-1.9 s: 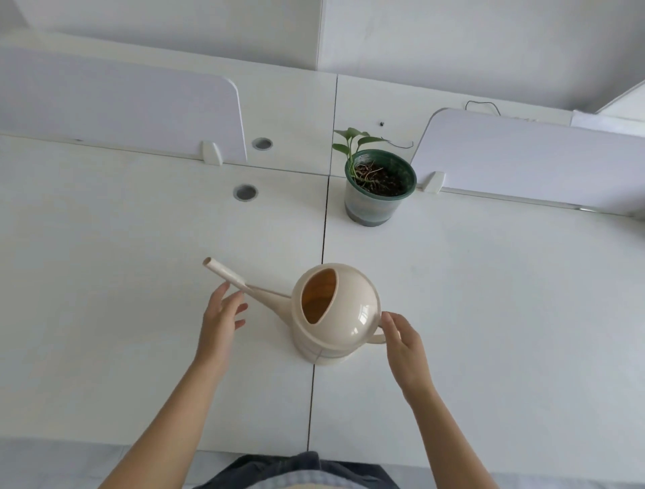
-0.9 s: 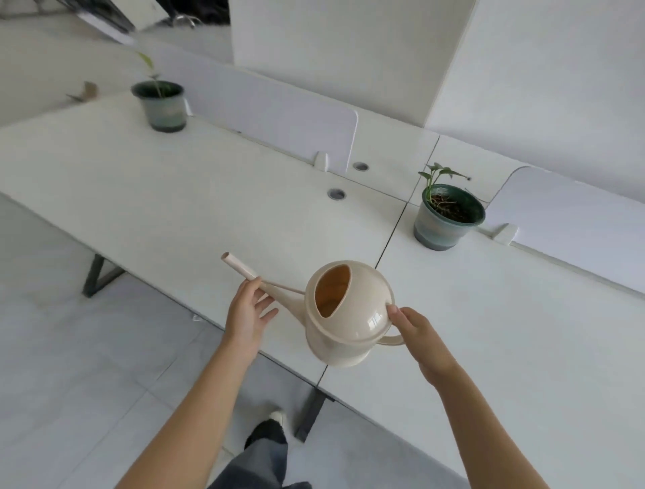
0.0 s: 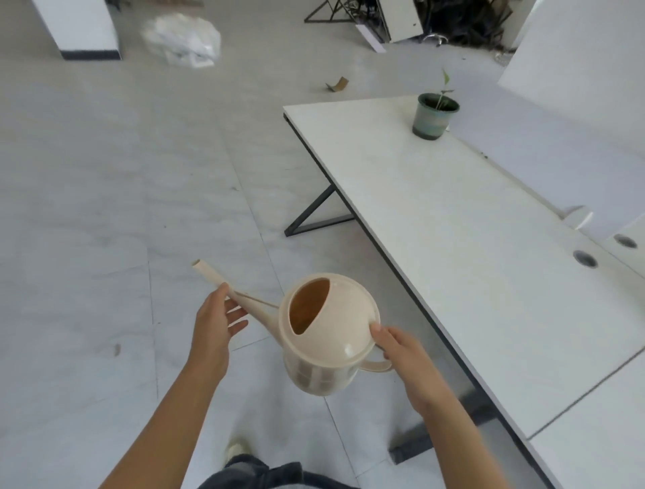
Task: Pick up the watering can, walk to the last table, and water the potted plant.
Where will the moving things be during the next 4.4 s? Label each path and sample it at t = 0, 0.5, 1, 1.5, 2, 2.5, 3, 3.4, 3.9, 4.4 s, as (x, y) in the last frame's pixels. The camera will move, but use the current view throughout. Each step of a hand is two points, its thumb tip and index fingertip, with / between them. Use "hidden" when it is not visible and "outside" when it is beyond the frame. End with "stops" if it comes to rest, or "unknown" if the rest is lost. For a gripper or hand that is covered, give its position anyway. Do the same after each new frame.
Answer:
cream watering can: (326, 332) (256, 230) (280, 137) (307, 98) (351, 107) (404, 108) (416, 106) (426, 109) (429, 102) (423, 98)
left hand: (224, 283)/(237, 281) (183, 194)/(197, 196) (223, 110)/(234, 113) (279, 82)/(284, 77) (343, 89)/(351, 85) (401, 91)/(407, 87) (424, 93)/(424, 98) (435, 99)/(438, 108) (433, 103)/(434, 103) (429, 92)/(429, 90)
right hand: (368, 321)/(356, 338) (303, 230)/(282, 241) (313, 140)/(302, 151) (331, 96)/(330, 115) (371, 112)/(358, 110) (413, 107)/(408, 110) (427, 91)/(424, 97) (435, 87)/(430, 89) (437, 72)/(432, 74) (429, 76)/(423, 76)

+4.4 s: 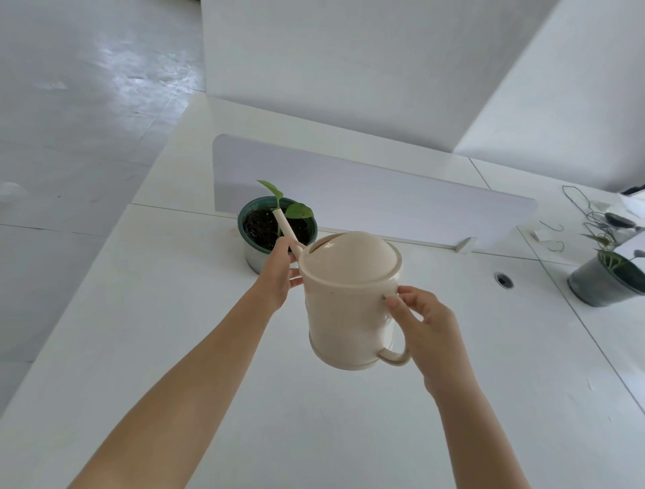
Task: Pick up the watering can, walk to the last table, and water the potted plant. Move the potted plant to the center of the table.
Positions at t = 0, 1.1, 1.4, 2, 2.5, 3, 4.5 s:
cream watering can: (351, 298) (346, 300) (340, 293) (297, 368) (259, 384) (251, 384) (251, 384)
left hand: (298, 248)/(303, 251) (297, 263)/(293, 265) (288, 248)/(291, 256) (218, 322)/(210, 304) (154, 368)/(149, 350) (149, 361)/(143, 341) (229, 208)/(254, 207)
right hand: (387, 295)/(384, 307) (376, 284)/(378, 296) (377, 282)/(375, 295) (340, 377)/(333, 380) (306, 389)/(301, 393) (313, 333)/(310, 331) (312, 231)/(305, 239)

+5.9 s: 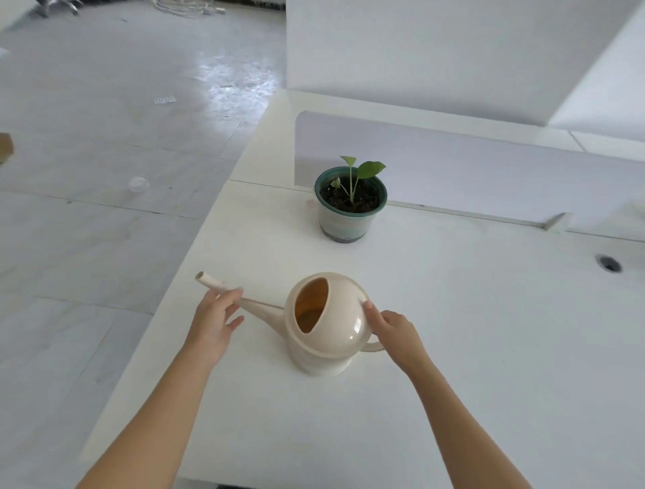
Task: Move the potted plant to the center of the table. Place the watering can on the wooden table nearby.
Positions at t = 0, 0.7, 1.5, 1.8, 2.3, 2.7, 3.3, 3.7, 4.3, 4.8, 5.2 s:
cream watering can: (326, 322) (340, 371) hidden hidden hidden hidden hidden hidden hidden hidden hidden
right hand: (363, 298)/(377, 333) (401, 384)/(366, 402) unknown

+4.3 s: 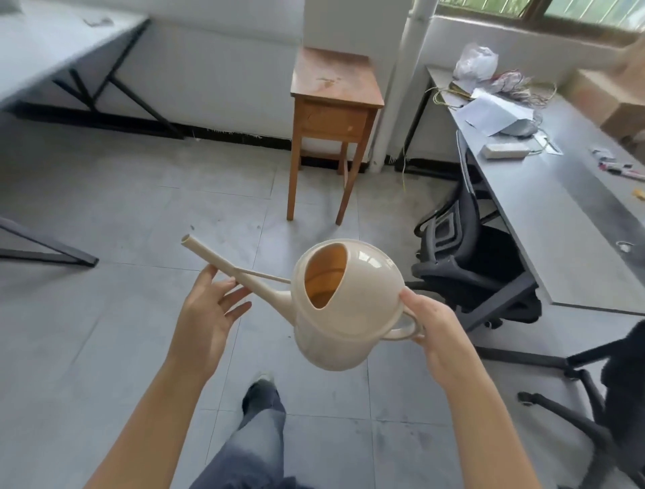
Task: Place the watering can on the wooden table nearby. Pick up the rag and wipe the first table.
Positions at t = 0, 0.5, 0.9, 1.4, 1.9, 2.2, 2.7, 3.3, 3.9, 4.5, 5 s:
cream watering can: (344, 302) (335, 149) (355, 105) (359, 68) (350, 54) (350, 49) (346, 34) (341, 38) (341, 41) (341, 41) hidden
left hand: (232, 274)/(234, 249) (267, 120)/(267, 113) (304, 81)/(303, 79) (314, 57)/(319, 51) (313, 40)/(312, 40) (316, 33)/(315, 35) (319, 23)/(320, 20) (315, 29)/(316, 25) (313, 44)/(313, 45) (285, 98)/(289, 97) (252, 150)/(256, 148)
right hand: (388, 286)/(380, 300) (363, 126)/(359, 161) (378, 85)/(372, 114) (380, 43)/(375, 73) (366, 43)/(362, 48) (365, 38)/(362, 45) (358, 20)/(357, 34) (352, 28)/(351, 37) (355, 49)/(355, 56) (319, 70)/(316, 69) (279, 118)/(272, 119)

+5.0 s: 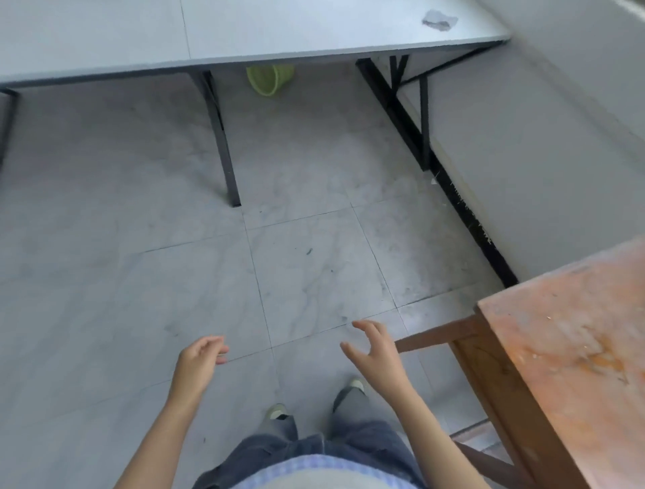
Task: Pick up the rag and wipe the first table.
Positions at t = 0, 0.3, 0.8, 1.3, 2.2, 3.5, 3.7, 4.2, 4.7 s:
gray rag: (438, 20) (438, 20) (438, 20) (438, 20) (438, 20) outside outside outside (393, 2)
left hand: (222, 341)/(231, 345) (263, 278)/(270, 282) (330, 177)/(336, 180) (341, 63)/(347, 63) (407, 37)/(413, 37) (388, 21)/(375, 27) (388, 20)/(375, 22) stops
right hand: (342, 339)/(351, 320) (354, 286)/(359, 281) (389, 185)/(391, 191) (400, 100)/(402, 107) (451, 60)/(449, 68) outside outside outside (398, 1)/(390, 6)

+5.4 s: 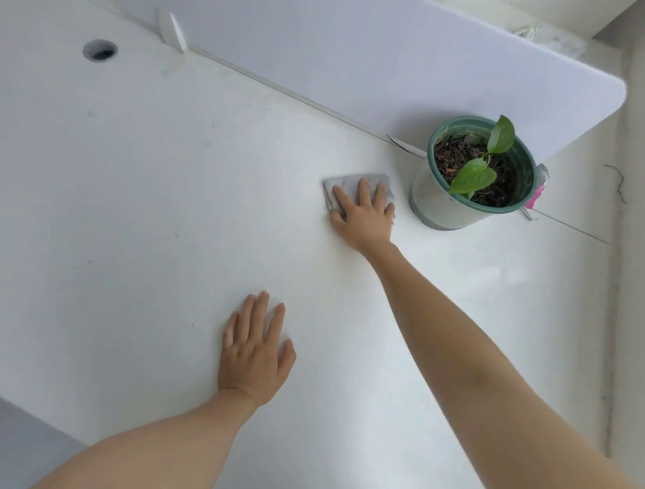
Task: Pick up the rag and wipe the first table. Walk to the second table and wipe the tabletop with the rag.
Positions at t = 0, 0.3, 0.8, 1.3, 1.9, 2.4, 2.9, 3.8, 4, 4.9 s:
gray rag: (358, 195) (356, 211) (482, 332) (360, 372) outside outside outside outside outside outside
left hand: (284, 339)/(275, 304) (283, 339)/(275, 304) (285, 341)/(275, 315) (286, 345)/(278, 319) (277, 336)/(280, 309) (169, 485)/outside outside outside outside outside
right hand: (336, 208)/(339, 185) (330, 230)/(337, 208) (445, 321)/(461, 304) (363, 391)/(350, 369) outside outside outside outside outside outside

